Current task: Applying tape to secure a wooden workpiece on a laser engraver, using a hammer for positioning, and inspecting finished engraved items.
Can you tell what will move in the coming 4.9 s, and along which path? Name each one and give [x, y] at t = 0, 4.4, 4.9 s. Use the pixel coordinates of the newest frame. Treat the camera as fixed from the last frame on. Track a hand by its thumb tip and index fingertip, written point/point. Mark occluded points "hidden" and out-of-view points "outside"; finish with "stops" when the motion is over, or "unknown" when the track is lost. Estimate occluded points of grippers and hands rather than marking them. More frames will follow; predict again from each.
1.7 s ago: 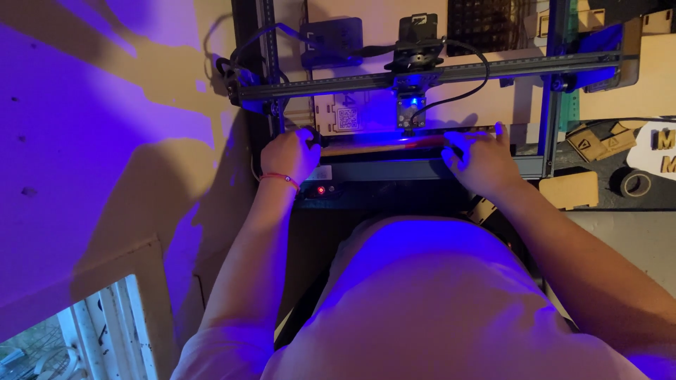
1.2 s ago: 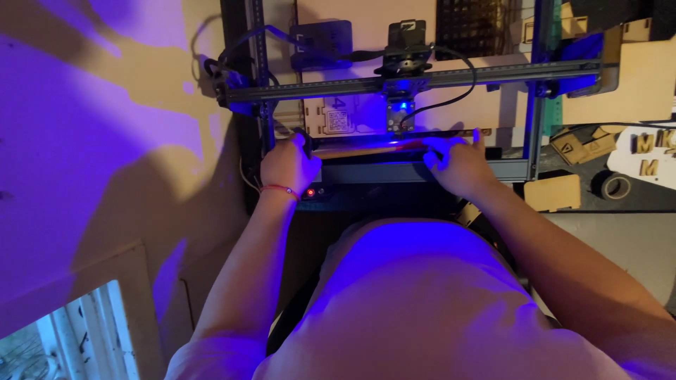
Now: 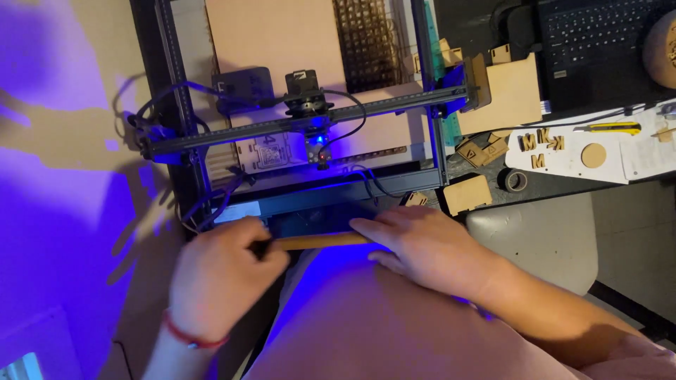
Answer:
hammer with red and wood handle: [333, 241] [381, 43] [381, 43]
right hand: [373, 256]/[354, 221] [563, 325]/[559, 322] outside/[675, 151]

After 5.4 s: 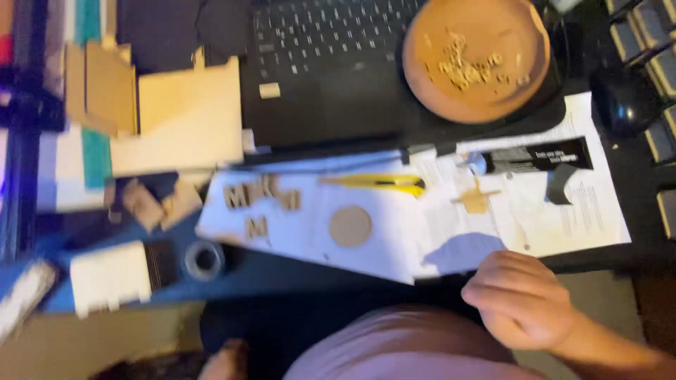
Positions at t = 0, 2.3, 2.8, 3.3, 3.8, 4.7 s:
wooden holder engraved with 29 and a QR code: [102, 90] [136, 133] outside outside outside outside
left hand: [233, 355]/[242, 358] [254, 351]/[261, 352] outside/[207, 357] outside outside outside
right hand: [481, 304]/[465, 299] [133, 114]/[165, 119] [210, 360]/[323, 371] outside/[370, 378] outside outside

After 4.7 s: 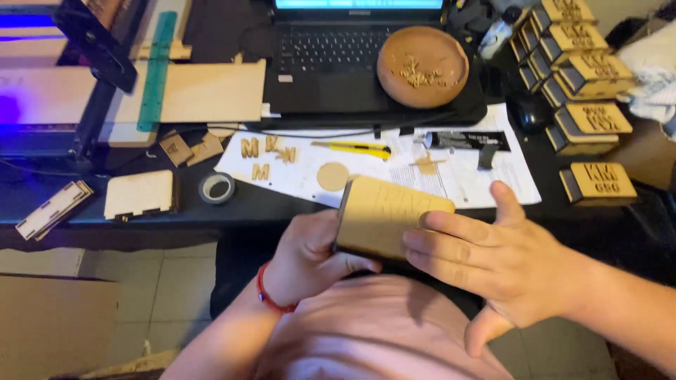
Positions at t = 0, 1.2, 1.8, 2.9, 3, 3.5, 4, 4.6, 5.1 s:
wooden holder engraved with 29 and a QR code: [393, 222] [393, 243] [406, 170] [416, 182] [415, 189] [416, 183] [407, 251] [378, 244] [374, 238]
left hand: [378, 268]/[370, 249] [420, 256]/[393, 171] [438, 219]/[427, 172] [413, 228]/[395, 141] [418, 233]/[391, 144] [390, 222]/[370, 165] [328, 266]/[327, 278] [301, 255]/[305, 265] [259, 243]/[256, 244]
right hand: [476, 353]/[412, 245] [415, 228]/[396, 209] [432, 218]/[402, 213] [466, 178]/[460, 142] [462, 184]/[447, 155] [446, 218]/[420, 197] [428, 259]/[415, 257] [394, 244]/[388, 248] [379, 238]/[367, 230]

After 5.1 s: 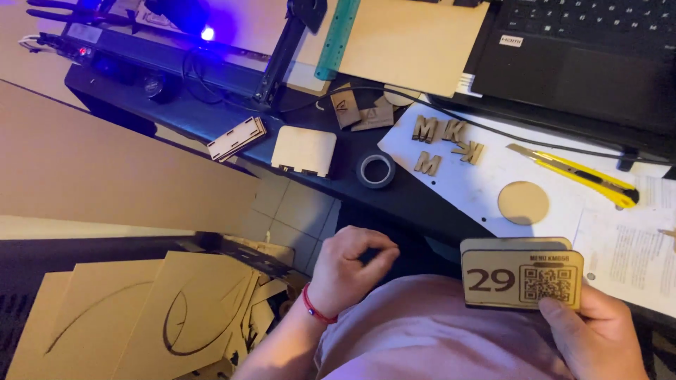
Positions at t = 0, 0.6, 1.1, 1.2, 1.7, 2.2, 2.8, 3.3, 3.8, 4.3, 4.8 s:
wooden holder engraved with 29 and a QR code: [522, 274] [497, 272] [468, 251] [442, 242] [423, 245] [503, 233] [507, 232] [523, 226] stops
round wooden disc: [523, 203] [523, 203] [523, 203] [523, 203] [524, 210] outside [669, 283] [635, 285] [648, 311] [552, 328] [540, 360]
roll of black tape: [375, 171] [375, 171] [375, 171] [375, 171] [375, 171] [375, 171] [375, 171] [375, 171] [379, 174] [520, 340] [539, 288]
left hand: [398, 253]/[394, 251] [406, 265]/[418, 225] [429, 277]/[424, 251] [414, 266]/[411, 248] [402, 266]/[402, 245] [470, 254]/[475, 232] [496, 239]/[493, 229] [480, 236]/[481, 223] [392, 195]/[382, 145] outside/[570, 309] [528, 374]/[521, 328]
right hand: [543, 301]/[526, 279] [528, 301]/[513, 294] [548, 292]/[480, 262] [549, 261]/[514, 236] [512, 231]/[528, 198] outside outside [664, 291]/[661, 285] [670, 318]/outside [551, 320]/[529, 301] [549, 351]/[498, 292]

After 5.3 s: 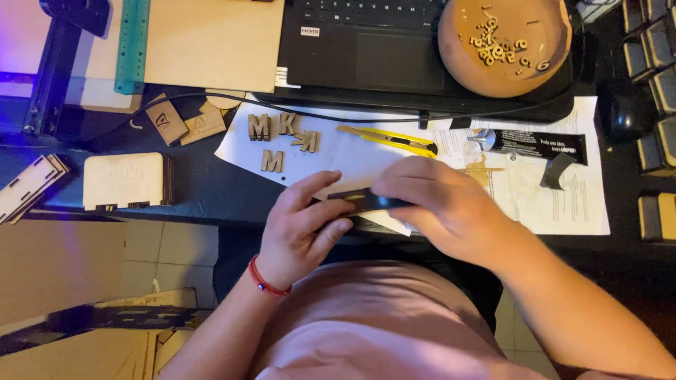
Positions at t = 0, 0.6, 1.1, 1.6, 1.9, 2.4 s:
wooden holder engraved with 29 and a QR code: [364, 202] [360, 203] [372, 200] [372, 202] [381, 193] [379, 187]
roll of black tape: [384, 199] [362, 201] [370, 199] [371, 195] hidden hidden
left hand: [347, 219]/[350, 205] [351, 217]/[350, 200] [347, 220]/[340, 206] [348, 211]/[337, 202] [356, 193]/[340, 182] [318, 173]/[323, 154]
right hand: [397, 211]/[382, 189] [373, 215]/[356, 192] [395, 233]/[404, 196] [398, 221]/[412, 175] [398, 215]/[418, 166] [440, 197]/[457, 149]

